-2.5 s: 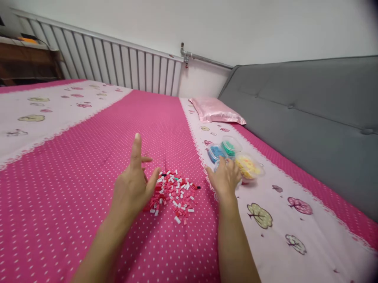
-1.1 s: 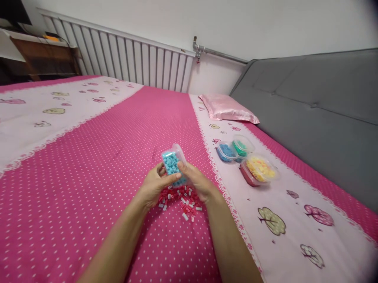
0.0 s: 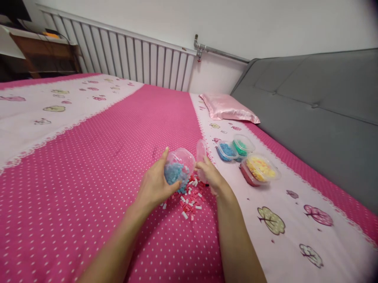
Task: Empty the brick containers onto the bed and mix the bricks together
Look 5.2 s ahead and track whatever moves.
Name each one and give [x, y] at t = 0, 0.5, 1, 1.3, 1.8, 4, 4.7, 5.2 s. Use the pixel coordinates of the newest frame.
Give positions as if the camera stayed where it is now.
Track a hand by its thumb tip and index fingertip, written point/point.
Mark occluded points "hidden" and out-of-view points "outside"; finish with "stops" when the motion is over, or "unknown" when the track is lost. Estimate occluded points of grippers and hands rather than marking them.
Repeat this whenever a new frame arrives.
clear plastic container (turquoise bricks): [178, 168] [174, 167] [174, 158] [174, 156] [166, 163] [119, 154] [122, 153] [122, 153]
clear plastic lid: hidden hidden hidden [185, 152] [167, 160] [119, 149] stops
left hand: [180, 179]/[167, 150] [177, 173]/[168, 148] [179, 162]/[170, 146] [177, 163]/[169, 148] [162, 152]/[165, 150] [128, 157]/[121, 162] [123, 159]/[120, 163] [100, 159]/[91, 164]

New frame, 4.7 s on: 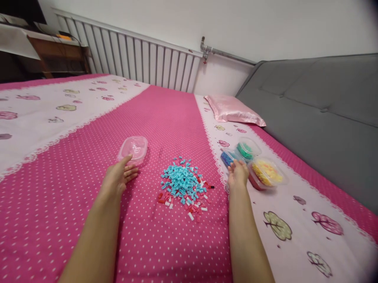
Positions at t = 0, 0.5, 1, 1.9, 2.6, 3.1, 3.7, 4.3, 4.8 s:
clear plastic container (dark blue bricks): [229, 159] [230, 159] [228, 161] [167, 157] [172, 163] [173, 164] [172, 164] [174, 161] [172, 155]
clear plastic lid: [230, 155] [231, 156] [228, 159] [174, 150] [181, 158] [182, 160] [190, 161] [194, 164] [186, 156]
left hand: [132, 158]/[130, 162] [112, 157]/[104, 162] [106, 158]/[96, 159] [176, 157]/[178, 154] [183, 168]/[185, 165] [184, 173]/[185, 163] [181, 169]/[176, 169] [183, 171]/[162, 146] [177, 158]/[165, 147]
right hand: [234, 158]/[238, 158] [223, 161]/[231, 159] [218, 163]/[240, 160] [178, 169]/[178, 148] [180, 175]/[179, 151] [178, 184]/[178, 153] [180, 176]/[185, 156] [184, 175]/[187, 160] [181, 173]/[188, 146]

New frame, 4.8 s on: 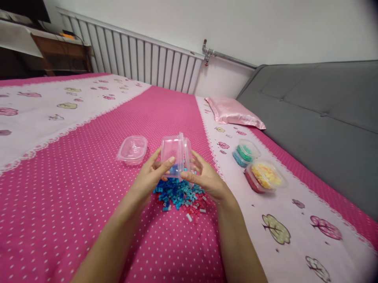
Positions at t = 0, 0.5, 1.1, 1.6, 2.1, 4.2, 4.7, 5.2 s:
clear plastic container (dark blue bricks): [172, 155] [176, 158] [175, 163] [175, 166] [180, 152] [131, 141] stops
clear plastic container (yellow bricks): [267, 176] [267, 176] [267, 176] [267, 176] [267, 176] [267, 176] [266, 170] [183, 174]
clear plastic lid: [187, 156] [188, 154] [176, 161] [175, 164] [180, 150] [131, 136] [131, 139] [131, 139]
clear plastic lid: [268, 173] [268, 173] [268, 173] [268, 173] [268, 173] [268, 173] [267, 166] [193, 166]
left hand: [177, 158]/[165, 147] [185, 165]/[179, 147] [172, 157]/[172, 158] [165, 154]/[168, 159] [191, 176]/[168, 148] [145, 161]/[106, 148] [113, 158]/[99, 158] [189, 173]/[189, 164]
right hand: [181, 173]/[188, 146] [179, 176]/[189, 143] [180, 180]/[182, 141] [193, 160]/[186, 151] [191, 151]/[178, 156] [228, 149]/[237, 145] [258, 174]/[280, 169] [188, 174]/[187, 157]

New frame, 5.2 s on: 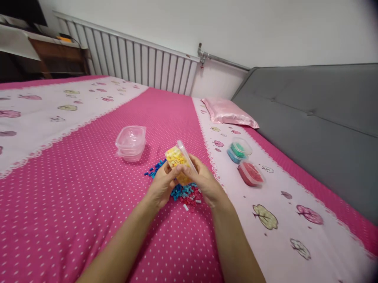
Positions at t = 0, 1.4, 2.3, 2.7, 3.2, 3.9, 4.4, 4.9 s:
clear plastic container (yellow bricks): [178, 164] [178, 172] [176, 172] [176, 174] [175, 163] [176, 161] [183, 163] [184, 161]
clear plastic lid: [187, 157] [186, 164] [184, 165] [185, 165] [195, 160] [196, 157] [192, 159] [190, 160]
left hand: [183, 164]/[184, 158] [185, 173]/[185, 168] [182, 171]/[180, 168] [184, 169]/[179, 170] [182, 169]/[162, 153] [183, 164]/[167, 143] [185, 162]/[172, 147] [183, 170]/[183, 150]
right hand: [182, 164]/[182, 151] [181, 177]/[181, 159] [178, 170]/[180, 165] [181, 169]/[185, 163] [187, 164]/[199, 157] [189, 163]/[192, 149] [187, 165]/[190, 147] [179, 175]/[196, 144]

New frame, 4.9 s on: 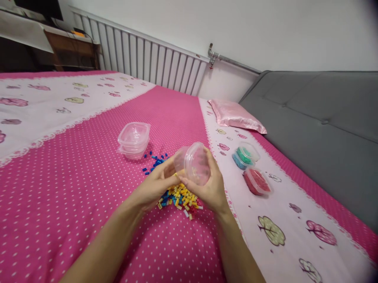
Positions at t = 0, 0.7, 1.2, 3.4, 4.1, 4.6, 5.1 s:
clear plastic container (yellow bricks): [188, 164] [178, 177] [170, 166] [115, 168] stops
clear plastic container (red bricks): [258, 182] [258, 182] [258, 182] [235, 166] [173, 166] [166, 157] [182, 163]
clear plastic lid: [197, 164] [180, 174] [172, 163] hidden [113, 166] stops
clear plastic lid: [259, 179] [259, 179] [259, 179] [240, 162] [195, 154] [202, 157] [205, 155]
left hand: [187, 174]/[188, 152] [173, 158]/[173, 166] [178, 179]/[182, 174] unknown
right hand: [183, 178]/[203, 146] [186, 177]/[190, 152] [184, 171]/[175, 164] [235, 163]/[247, 166] [200, 159]/[189, 163] [202, 161]/[197, 161] [203, 162]/[198, 157]

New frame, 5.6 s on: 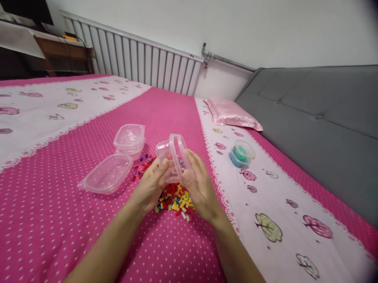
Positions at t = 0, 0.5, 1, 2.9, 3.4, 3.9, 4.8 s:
clear plastic container (red bricks): [169, 160] [177, 163] [174, 163] [97, 169] stops
clear plastic container (green bricks): [243, 152] [243, 152] [243, 152] [243, 152] [240, 146] [212, 136] [169, 169]
clear plastic lid: [181, 158] [187, 160] [177, 160] [95, 164] stops
left hand: [170, 158]/[174, 149] [177, 165]/[178, 152] [174, 162]/[175, 154] unknown
right hand: [184, 174]/[185, 149] [180, 177]/[186, 152] [165, 189]/[174, 155] unknown

